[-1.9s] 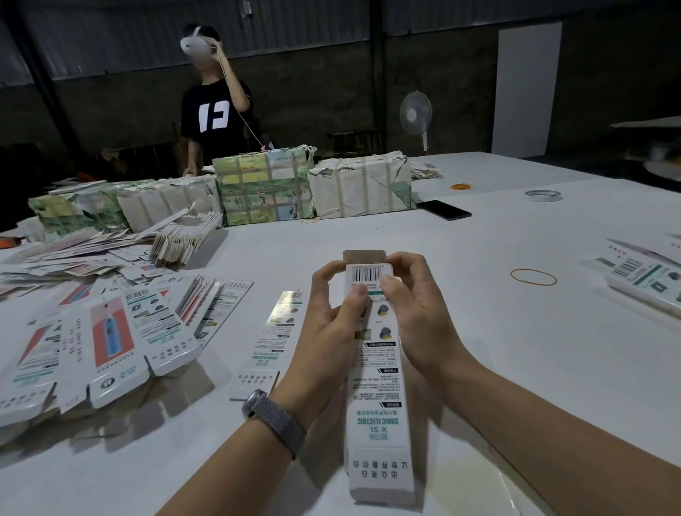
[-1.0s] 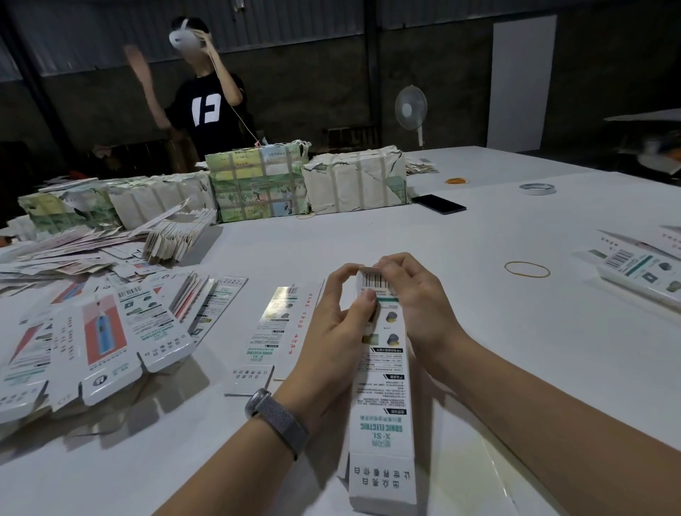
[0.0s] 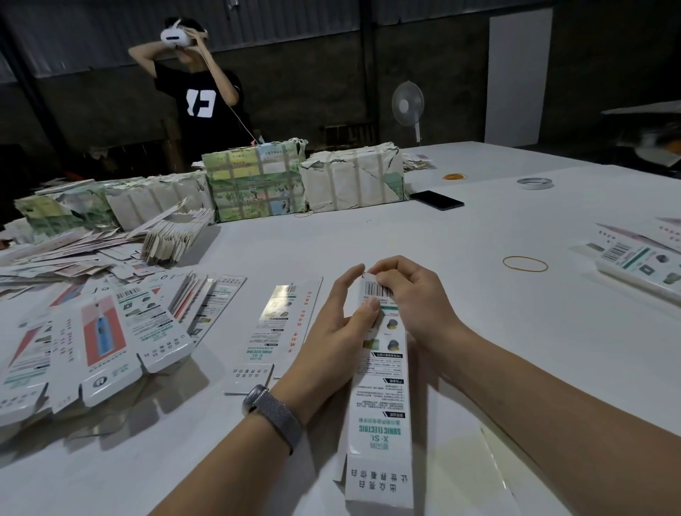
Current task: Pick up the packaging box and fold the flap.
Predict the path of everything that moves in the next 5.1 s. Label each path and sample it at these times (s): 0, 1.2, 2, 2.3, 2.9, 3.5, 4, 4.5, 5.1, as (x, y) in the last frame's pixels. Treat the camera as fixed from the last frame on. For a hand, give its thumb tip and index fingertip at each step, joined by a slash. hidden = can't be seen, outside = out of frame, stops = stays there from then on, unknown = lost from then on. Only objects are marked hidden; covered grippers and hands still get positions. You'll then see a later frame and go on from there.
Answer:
white toothbrush packaging box: (381, 383) (376, 373) (372, 322) (371, 283) outside outside hidden hidden hidden
white toothbrush packaging box: (276, 334) (276, 334) (276, 334) (276, 334) (276, 334) (276, 334) (277, 315) (352, 330) (345, 329)
left hand: (377, 299)/(372, 263) (356, 287)/(352, 266) (333, 273)/(312, 256) (331, 271)/(305, 251) (363, 303)/(376, 296) (341, 302)/(346, 296) (305, 331)/(280, 290) (350, 288)/(348, 271) (311, 269)/(359, 274)
right hand: (378, 276)/(370, 278) (364, 275)/(370, 271) (366, 262)/(368, 246) (365, 297)/(358, 255) outside (374, 282)/(365, 258) (369, 305)/(353, 281) (363, 281)/(349, 268) (350, 286)/(341, 271)

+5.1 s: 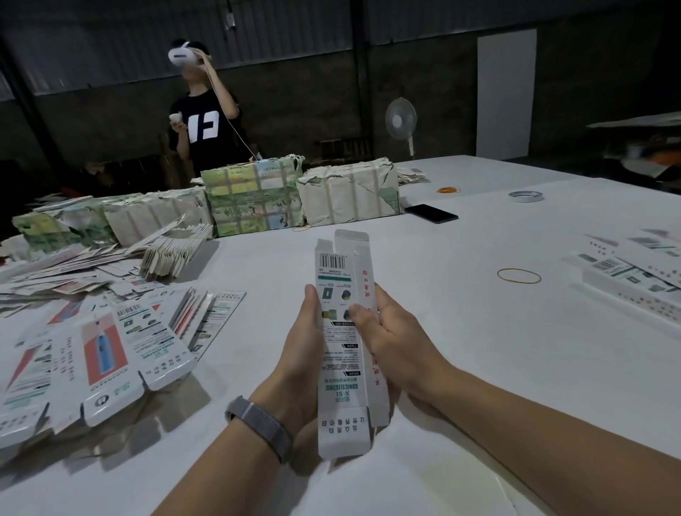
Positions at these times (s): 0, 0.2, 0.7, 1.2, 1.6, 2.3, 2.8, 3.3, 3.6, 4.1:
white toothbrush packaging box: (348, 346) (349, 349) (361, 352) (353, 350) (357, 364) (365, 390) (373, 390) (374, 394) (378, 400) (379, 410)
left hand: (311, 285)/(358, 289) (317, 285)/(359, 291) (334, 287)/(359, 294) (324, 275)/(308, 251) (318, 278)/(326, 259) (345, 297)/(356, 281) (353, 299)/(359, 286) (351, 302)/(353, 289) (359, 306)/(360, 293) (369, 314)/(374, 303)
right hand: (350, 301)/(340, 286) (351, 301)/(337, 291) (363, 300)/(339, 302) (353, 298)/(332, 293) (350, 308)/(331, 304) (371, 307)/(351, 287) (374, 303)/(363, 289) (373, 300)/(364, 265) (372, 297)/(366, 295) (377, 302)/(370, 306)

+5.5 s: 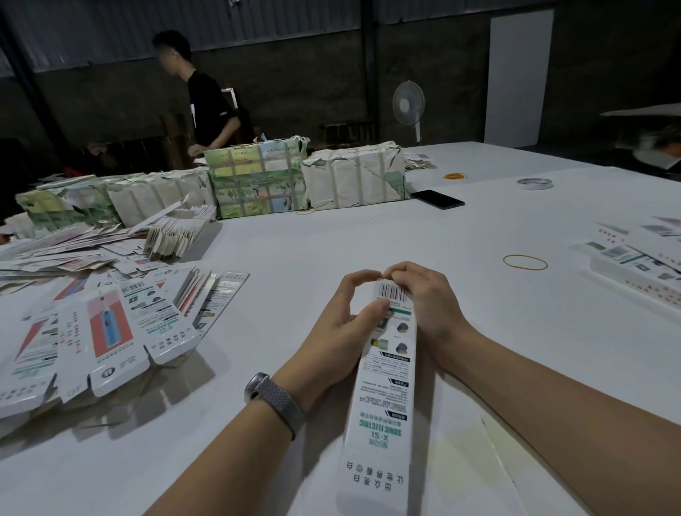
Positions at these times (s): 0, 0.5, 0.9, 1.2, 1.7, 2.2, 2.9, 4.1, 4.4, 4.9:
white toothbrush packaging box: (383, 385) (382, 373) (380, 372) (382, 372) (383, 366) (417, 328) outside hidden hidden hidden
white toothbrush packaging box: hidden hidden hidden hidden hidden hidden hidden (122, 320) (222, 269) (301, 282)
left hand: (385, 299)/(383, 278) (362, 284)/(356, 268) (360, 283)/(359, 269) (360, 284)/(357, 273) (357, 279)/(352, 266) (366, 274)/(353, 258) (391, 303)/(406, 296) (178, 341)/(183, 302) (235, 309)/(260, 254) (290, 315)/(307, 287)
right hand: (393, 276)/(382, 285) (382, 272)/(385, 273) (381, 269)/(382, 274) (380, 270)/(382, 275) (373, 278)/(371, 273) (366, 309)/(377, 249) outside (354, 290)/(343, 285) stops

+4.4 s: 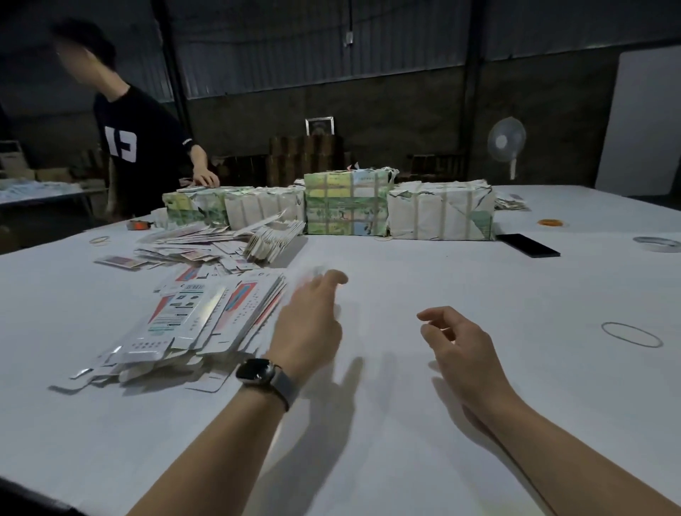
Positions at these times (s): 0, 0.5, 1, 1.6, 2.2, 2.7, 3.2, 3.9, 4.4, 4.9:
white toothbrush packaging box: (311, 282) (377, 307) (456, 288) (410, 322) (423, 337) (424, 344) (433, 361) (430, 393) (433, 405) (435, 406)
white toothbrush packaging box: hidden (299, 372) (329, 348) stops
left hand: (315, 319)/(344, 275) (361, 335)/(381, 313) (412, 310)/(407, 277) (410, 301)/(408, 291) (423, 297)/(405, 277) (402, 296)/(422, 308) (414, 307)/(438, 319) (411, 308)/(414, 297) (421, 315)/(425, 307) (418, 316)/(422, 302)
right hand: (427, 326)/(417, 319) (428, 324)/(420, 316) (462, 293)/(460, 289) (419, 313)/(422, 283) (422, 308)/(404, 301) (429, 312)/(411, 312) (438, 306)/(452, 279) (438, 318)/(425, 301) (444, 317)/(436, 313) (442, 316)/(444, 296)

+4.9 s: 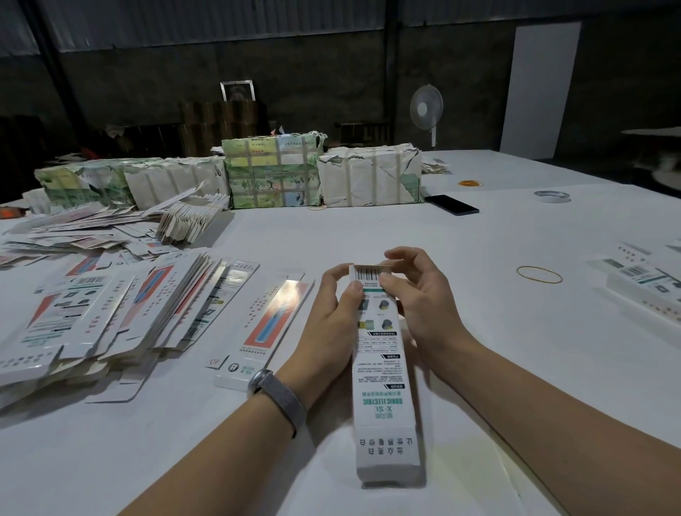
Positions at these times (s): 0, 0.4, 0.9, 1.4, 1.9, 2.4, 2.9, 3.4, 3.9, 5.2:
white toothbrush packaging box: (381, 367) (380, 378) (384, 384) (381, 386) (383, 387) (383, 389) (374, 372) (375, 370) (390, 310) outside
left hand: (357, 280)/(361, 265) (367, 286)/(371, 272) (379, 290)/(380, 276) (377, 293)/(379, 279) (380, 297)/(380, 273) (384, 299)/(384, 275) (360, 282)/(358, 266) (361, 281)/(360, 262) (349, 260)/(332, 246) (340, 299)/(355, 288)
right hand: (382, 277)/(382, 256) (381, 268)/(380, 277) (381, 284)/(375, 285) (379, 282)/(376, 287) (386, 280)/(378, 283) (394, 284)/(383, 284) (381, 277)/(379, 267) (379, 276)/(382, 272) (355, 312)/(363, 249) (375, 294)/(367, 288)

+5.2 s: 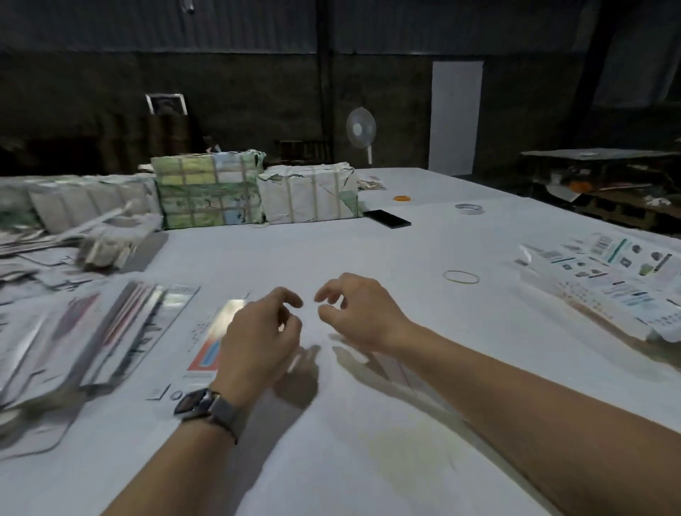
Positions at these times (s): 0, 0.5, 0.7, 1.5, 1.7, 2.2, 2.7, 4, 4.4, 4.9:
white toothbrush packaging box: (208, 346) (244, 323) (254, 324) (319, 320) (318, 328) (321, 339) (323, 338) (334, 354) (337, 362) (335, 371)
left hand: (288, 314)/(301, 302) (254, 330)/(252, 302) (266, 331)/(263, 306) (336, 311)/(290, 257) (335, 313)/(288, 265) (337, 323)/(319, 290) (291, 288)/(305, 287) (308, 294)/(305, 279) (313, 300)/(312, 288) (316, 303)/(317, 290)
right hand: (320, 306)/(313, 301) (330, 311)/(319, 311) (332, 308)/(321, 308) (330, 275)/(313, 275) (328, 278)/(312, 279) (317, 291)/(313, 269) (324, 289)/(319, 274) (330, 289)/(317, 272) (336, 287)/(323, 281) (339, 291)/(339, 293)

